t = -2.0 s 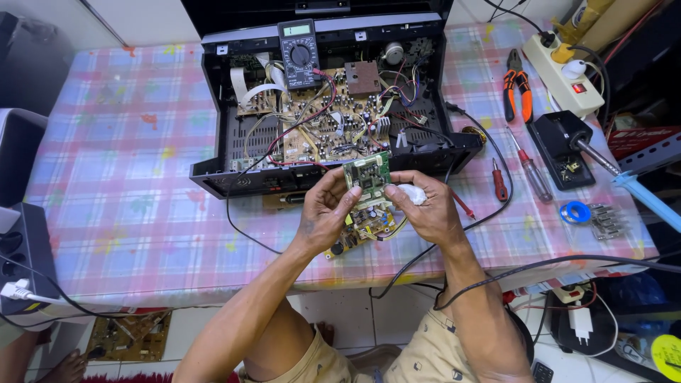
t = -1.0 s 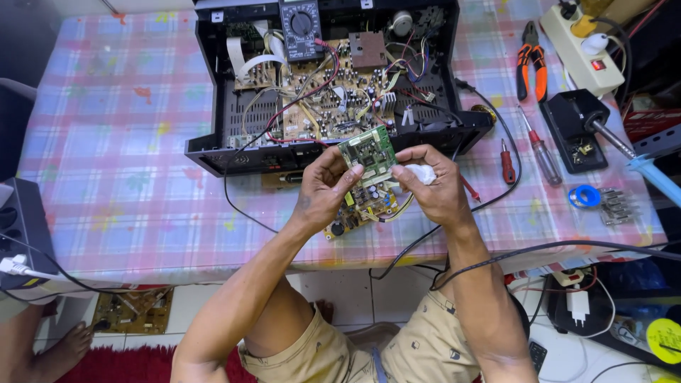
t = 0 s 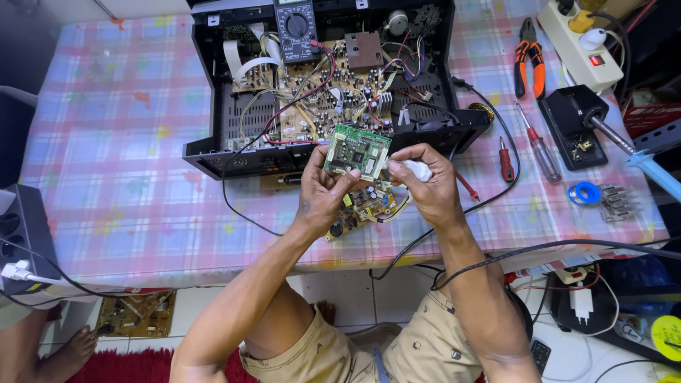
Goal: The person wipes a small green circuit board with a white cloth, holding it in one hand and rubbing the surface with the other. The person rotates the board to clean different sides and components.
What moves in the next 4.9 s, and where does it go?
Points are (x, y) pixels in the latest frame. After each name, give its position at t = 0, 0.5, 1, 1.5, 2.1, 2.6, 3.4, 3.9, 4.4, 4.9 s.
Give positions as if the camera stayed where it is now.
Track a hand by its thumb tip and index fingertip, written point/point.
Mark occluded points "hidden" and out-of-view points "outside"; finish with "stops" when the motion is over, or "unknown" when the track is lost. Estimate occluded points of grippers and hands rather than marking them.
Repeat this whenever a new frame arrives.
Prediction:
small green circuit board: (358, 152) (359, 151) (368, 165) (367, 169) (366, 156) (367, 157) (367, 159) (370, 155) (376, 157) (381, 158)
crumpled white cloth: (415, 170) (396, 182) (409, 177) (397, 181) (398, 186) (411, 175) (423, 166) (392, 186) (397, 181) (401, 185)
left hand: (356, 172)/(346, 151) (357, 171)/(345, 149) (373, 181)/(358, 162) (369, 184)/(353, 174) (367, 176)/(354, 155) (368, 175)/(357, 152) (364, 173)/(359, 146) (372, 178)/(367, 146) (382, 185)/(376, 148) (382, 188)/(378, 147)
right hand: (389, 165)/(394, 155) (373, 185)/(380, 176) (393, 163)/(389, 158) (381, 171)/(381, 166) (377, 184)/(381, 168) (392, 174)/(392, 158) (405, 160)/(408, 151) (380, 177)/(375, 173) stops

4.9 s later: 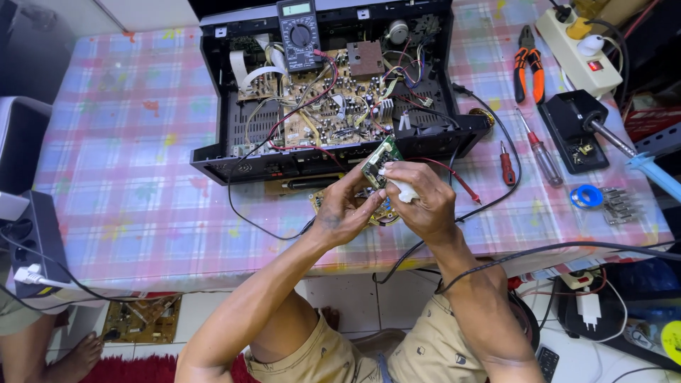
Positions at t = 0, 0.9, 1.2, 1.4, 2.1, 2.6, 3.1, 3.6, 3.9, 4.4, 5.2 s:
small green circuit board: (382, 163) (371, 159) (363, 156) (367, 160) (376, 167) (378, 169) (384, 172) stops
crumpled white cloth: (402, 188) (402, 190) (433, 165) (449, 160) (448, 168) (424, 168) (412, 181) stops
left hand: (384, 192)/(379, 152) (364, 182)/(363, 145) (357, 176)/(345, 135) (361, 177)/(352, 138) (368, 185)/(364, 147) (370, 185)/(366, 147) (376, 195)/(377, 157) (387, 195)/(386, 156) (383, 195)/(383, 158) (389, 195)/(392, 161) (382, 193)/(388, 161)
right hand: (383, 179)/(380, 175) (388, 186)/(385, 181) (438, 176)/(428, 171) (433, 151)/(443, 150) (431, 157)/(433, 139) (410, 164)/(415, 157) (388, 172)/(395, 162) (396, 165)/(398, 160) (387, 172)/(390, 170) (399, 164)/(401, 162) (393, 172)/(395, 170)

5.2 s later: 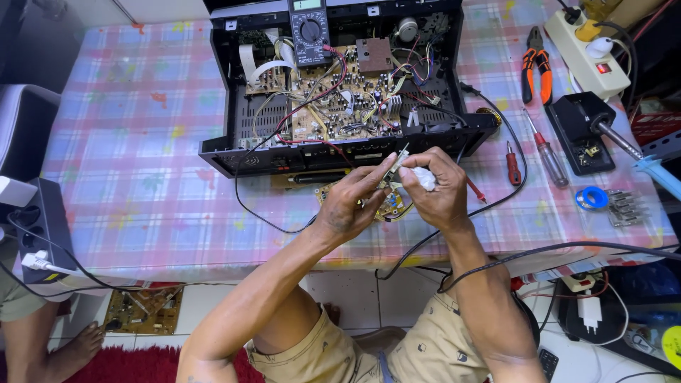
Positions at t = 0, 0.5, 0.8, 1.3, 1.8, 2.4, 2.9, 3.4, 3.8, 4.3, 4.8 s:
small green circuit board: (394, 169) (387, 163) (389, 171) (380, 191) (390, 198) (385, 198) (377, 178) (371, 174) (372, 169) (380, 171) (356, 160)
crumpled white cloth: (420, 178) (454, 162) (447, 164) (420, 180) (423, 177) (421, 176) (436, 165) (424, 173) (445, 159) (421, 175) (443, 162)
left hand: (389, 188)/(397, 156) (374, 172)/(372, 147) (377, 175)/(377, 146) (384, 187)/(392, 161) (389, 191)/(396, 167) (381, 190)/(387, 155) (371, 174)/(372, 147) (369, 169)/(367, 143) (369, 169)/(362, 141) (377, 178)/(362, 151) (358, 162)/(336, 123)
right hand: (400, 168)/(403, 166) (444, 153)/(446, 150) (432, 155)/(432, 149) (396, 177)/(394, 167) (398, 170)/(394, 166) (396, 174)/(395, 168) (420, 155)/(416, 149) (401, 167)/(398, 160) (432, 145)/(429, 139) (404, 162)/(401, 155) (430, 148)/(429, 143)

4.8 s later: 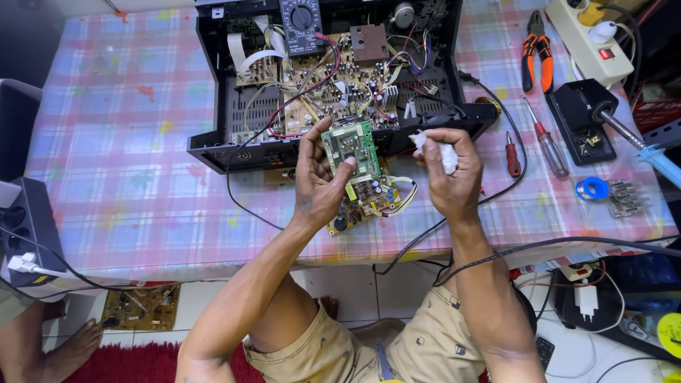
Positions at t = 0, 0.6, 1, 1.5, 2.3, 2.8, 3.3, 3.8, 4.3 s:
small green circuit board: (351, 153) (356, 156) (362, 158) (369, 162) (363, 161) (354, 155) (360, 159) (354, 158) (353, 157)
crumpled white cloth: (442, 154) (424, 163) (420, 166) (429, 160) (434, 159) (419, 165) (416, 179) (417, 175) (411, 173)
left hand: (353, 156)/(329, 115) (350, 158)/(339, 139) (356, 160)/(342, 146) (365, 166)/(350, 152) (360, 162)/(347, 139) (358, 156)/(352, 145) (364, 164)/(353, 149) (359, 159)/(349, 147) (357, 159)/(346, 149)
right hand: (427, 140)/(426, 135) (402, 152)/(401, 144) (395, 162)/(397, 155) (411, 145)/(411, 142) (416, 144)/(417, 140) (397, 157)/(398, 151) (394, 169)/(392, 169) (394, 162)/(392, 158) (390, 163)/(385, 159)

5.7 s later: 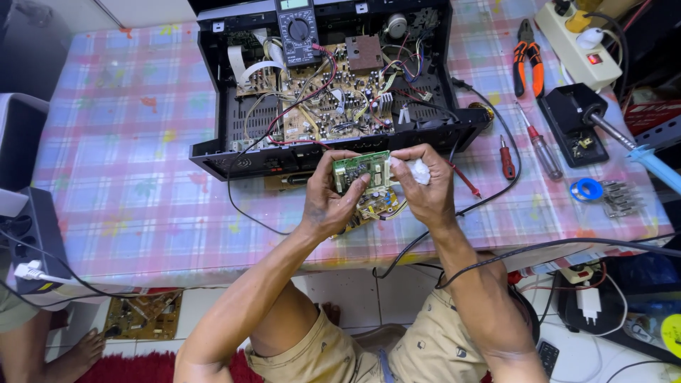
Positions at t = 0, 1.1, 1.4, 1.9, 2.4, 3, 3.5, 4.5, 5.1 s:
small green circuit board: (362, 171) (350, 160) (355, 166) (361, 171) (337, 153) (359, 158) (361, 155) (352, 153) (350, 153)
crumpled white cloth: (417, 170) (423, 169) (413, 169) (414, 170) (399, 179) (411, 172) (430, 161) (390, 183) (405, 176)
left hand: (365, 175)/(355, 156) (351, 163)/(338, 136) (361, 167)/(347, 139) (365, 174)/(356, 146) (337, 155)/(319, 139) (363, 169)/(358, 155) (357, 166)/(355, 146) (358, 169)/(344, 149) (352, 163)/(344, 147)
right hand: (389, 161)/(390, 156) (397, 163)/(395, 154) (389, 162)/(387, 145) (390, 157)/(390, 152) (376, 172)/(373, 165) (387, 162)/(389, 152) (410, 146)/(411, 139) (374, 172)/(371, 167) (383, 173)/(382, 165)

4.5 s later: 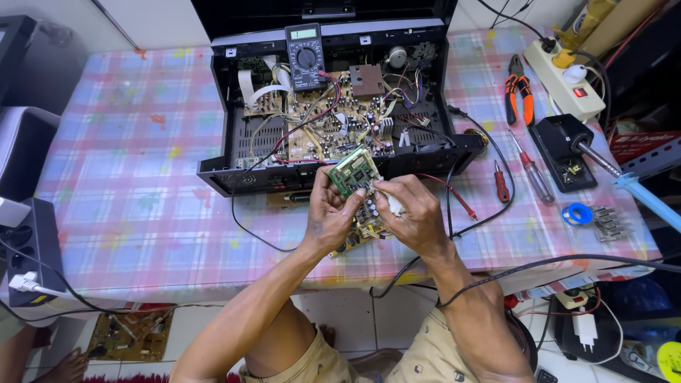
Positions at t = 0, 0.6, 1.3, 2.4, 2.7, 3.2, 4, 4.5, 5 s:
small green circuit board: (355, 174) (353, 174) (363, 179) (376, 195) (370, 186) (375, 189) (368, 181) (374, 182) (376, 185)
crumpled white cloth: (392, 203) (406, 197) (419, 190) (414, 190) (414, 188) (417, 188) (421, 186) (413, 193) (399, 197)
left hand: (360, 189)/(347, 171) (355, 184)/(348, 168) (363, 188)/(361, 163) (380, 207)/(381, 177) (372, 200)/(369, 169) (376, 199)/(379, 170) (367, 189)/(359, 156) (372, 191)/(369, 163) (376, 200)/(373, 171)
right hand: (376, 193)/(373, 188) (384, 194)/(383, 186) (404, 182)/(404, 177) (395, 183)/(396, 172) (384, 184)/(387, 175) (397, 182)/(399, 177) (397, 177)/(405, 171) (390, 180)/(395, 176) (380, 184)/(380, 180)

